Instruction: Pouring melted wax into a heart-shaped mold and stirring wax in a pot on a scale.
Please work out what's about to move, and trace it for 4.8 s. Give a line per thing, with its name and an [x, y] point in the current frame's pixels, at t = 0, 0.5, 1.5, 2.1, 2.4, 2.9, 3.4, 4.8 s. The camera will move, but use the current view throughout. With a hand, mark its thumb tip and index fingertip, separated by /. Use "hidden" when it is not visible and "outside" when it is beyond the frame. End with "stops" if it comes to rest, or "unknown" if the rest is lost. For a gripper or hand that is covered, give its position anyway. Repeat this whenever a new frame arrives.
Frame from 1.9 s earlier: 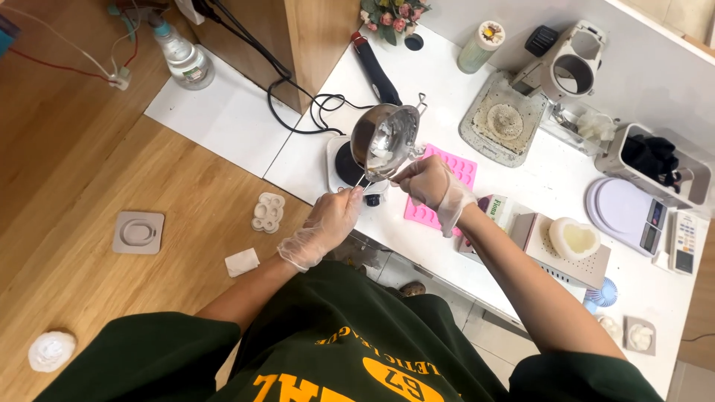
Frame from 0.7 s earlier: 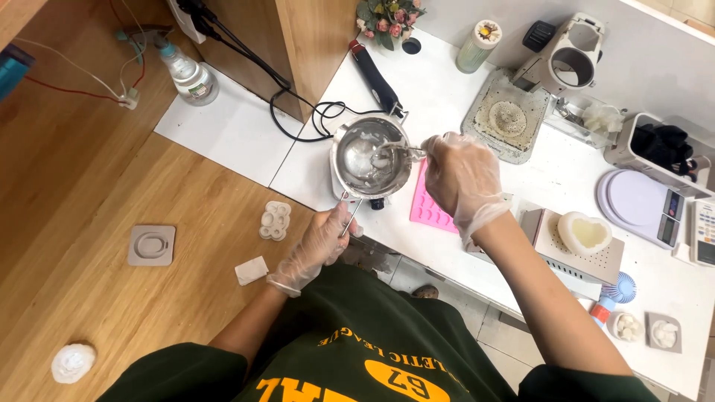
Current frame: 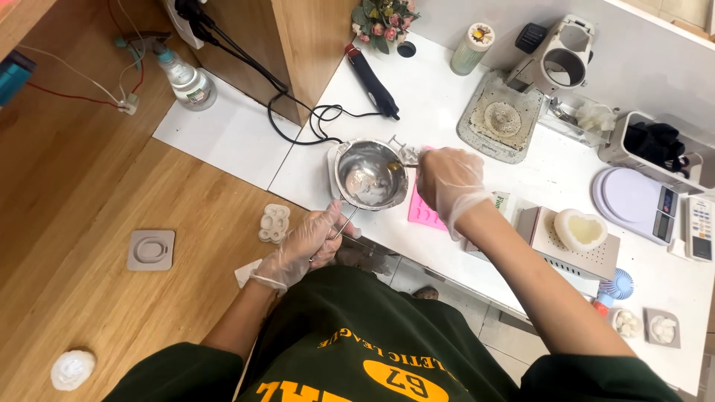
steel melting pot with wire handle: [370, 174] [386, 186] [380, 133] [387, 142] [390, 142] [390, 155] [392, 151] [371, 152]
thin gold stirring spoon: [406, 165] [399, 161] hidden hidden hidden [398, 136] [407, 138] [371, 187]
left hand: [334, 199]/[348, 237] [344, 201]/[338, 239] [329, 167]/[338, 209] [337, 171]/[333, 214] [337, 172]/[335, 214] [337, 181]/[329, 223] [347, 184]/[348, 223] [344, 198]/[344, 228]
right hand: [429, 164]/[433, 173] [422, 158]/[430, 160] [422, 128]/[435, 137] [413, 140]/[416, 138] [417, 124]/[428, 132] [405, 140]/[403, 131] [414, 142]/[427, 151] [399, 206]/[385, 193]

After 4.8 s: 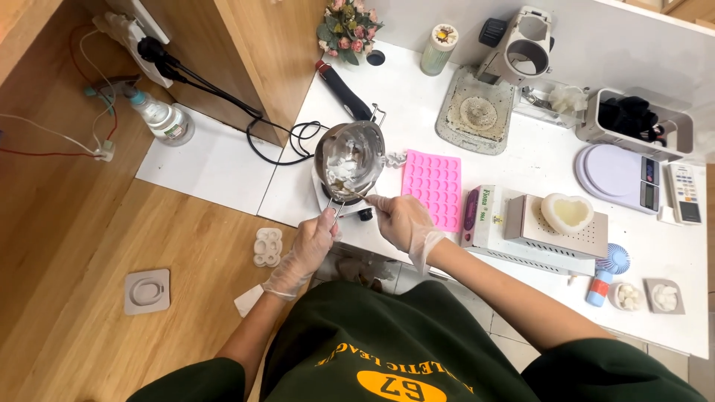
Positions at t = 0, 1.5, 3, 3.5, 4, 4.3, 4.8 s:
steel melting pot with wire handle: [350, 160] [336, 174] [346, 181] [346, 181] [348, 184] stops
thin gold stirring spoon: [354, 193] [369, 165] [357, 175] stops
left hand: [329, 208]/[334, 237] [317, 208]/[333, 236] [351, 219]/[356, 227] [353, 220]/[356, 227] [346, 220]/[351, 229] stops
right hand: [384, 208]/[369, 198] [389, 167]/[391, 168] [375, 184]/[381, 184] [376, 183]/[391, 188] [391, 186]/[387, 186] [390, 190]/[388, 192] [387, 195]/[386, 193]

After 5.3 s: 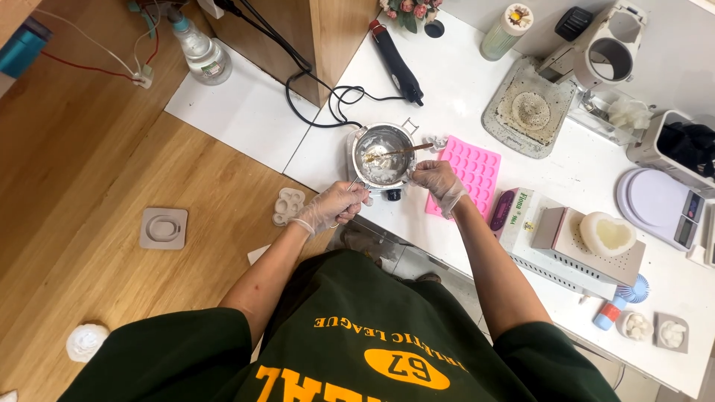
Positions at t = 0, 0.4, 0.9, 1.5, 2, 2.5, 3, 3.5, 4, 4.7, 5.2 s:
left hand: [367, 192]/[367, 202] [367, 192]/[367, 202] [366, 193]/[367, 204] [366, 194]/[366, 205] [367, 194]/[368, 204] [368, 193]/[369, 204] [370, 193]/[369, 205] [367, 181]/[352, 172] [381, 159]/[397, 136] [385, 139]/[380, 139] [382, 202]/[351, 176]
right hand: [411, 176]/[413, 176] [408, 177]/[411, 174] [417, 169]/[415, 170] [403, 171]/[407, 166] [414, 180]/[413, 179] [412, 178]/[412, 178] [409, 174]/[413, 176] [401, 147]/[408, 150] [397, 145]/[399, 152] [429, 132]/[433, 110] [405, 133]/[397, 129]

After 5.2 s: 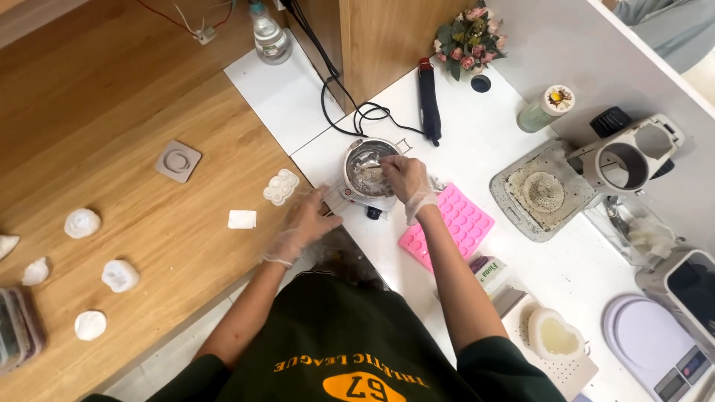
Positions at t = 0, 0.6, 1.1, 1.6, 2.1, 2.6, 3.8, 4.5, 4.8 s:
steel melting pot with wire handle: [372, 169] [369, 172] [375, 181] [372, 182] [372, 182] [372, 187] [376, 185] stops
thin gold stirring spoon: [375, 166] [382, 168] [388, 175] [373, 182] [393, 170] [392, 186] [388, 206] [390, 201] [392, 197]
left hand: [342, 218]/[326, 185] [324, 209]/[332, 183] [322, 205]/[336, 182] [320, 203]/[336, 181] [323, 207]/[333, 183] [347, 215]/[349, 228] [361, 218]/[355, 229] [364, 220]/[362, 233] [364, 222]/[362, 232]
right hand: [388, 165]/[385, 160] [402, 184]/[397, 176] [407, 175]/[404, 174] [395, 181]/[388, 180] [414, 183]/[406, 175] [411, 188]/[417, 187] [400, 223]/[403, 224] [405, 220]/[411, 218] [410, 208]/[405, 210]

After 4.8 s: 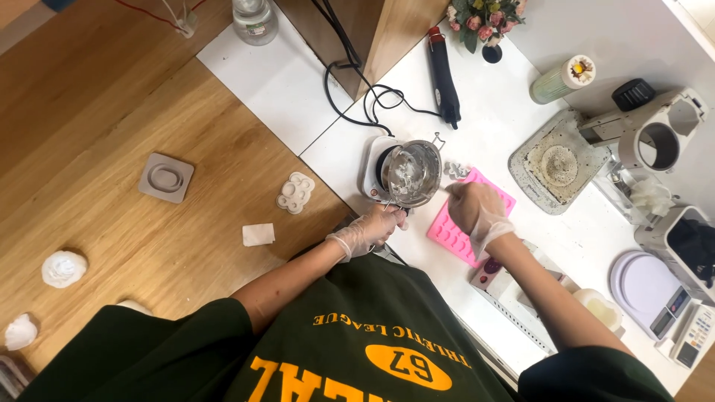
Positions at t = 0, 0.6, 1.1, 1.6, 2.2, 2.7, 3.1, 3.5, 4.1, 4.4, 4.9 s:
thin gold stirring spoon: [438, 189] [431, 196] [433, 178] [430, 184] [412, 189] [406, 166] [410, 169] [427, 174] [417, 169] [416, 175] [421, 176]
left hand: [403, 214]/[402, 225] [402, 213]/[402, 225] [405, 214]/[403, 228] [399, 211]/[394, 220] [368, 210]/[362, 185] [364, 203]/[364, 174] [365, 203]/[368, 173] stops
right hand: [457, 198]/[449, 199] [452, 203]/[448, 205] [447, 187]/[437, 185] [441, 190]/[437, 188] [422, 190]/[422, 192] [424, 175]/[423, 174] [427, 175]/[421, 172] [431, 172]/[427, 172] [431, 171]/[428, 170] [431, 173]/[430, 176] [434, 173]/[430, 176]

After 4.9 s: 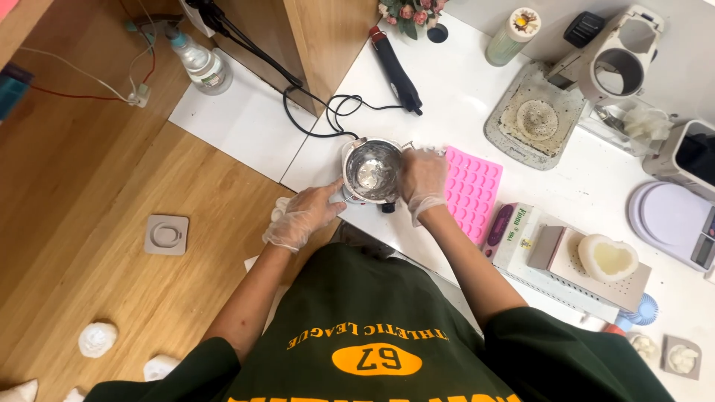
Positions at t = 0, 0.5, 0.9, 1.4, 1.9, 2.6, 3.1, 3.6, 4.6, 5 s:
thin gold stirring spoon: [394, 168] [390, 159] [382, 169] [386, 161] [372, 170] [395, 175] [399, 159] [397, 173] [394, 167] [405, 159]
left hand: [343, 207]/[343, 176] [338, 205]/[341, 178] [336, 205]/[339, 177] [335, 207]/[337, 179] [337, 206]/[338, 179] [343, 203]/[328, 188] [346, 208]/[324, 182] [340, 215]/[328, 184] [333, 214]/[321, 188] [334, 215]/[324, 190]
right hand: [407, 161]/[404, 165] [400, 160]/[391, 165] [399, 164]/[388, 166] [394, 161]/[385, 160] [388, 166]/[380, 163] [401, 177]/[395, 179] [412, 167]/[413, 173] [412, 174]/[407, 171] [414, 171]/[409, 167] [417, 169]/[412, 159]

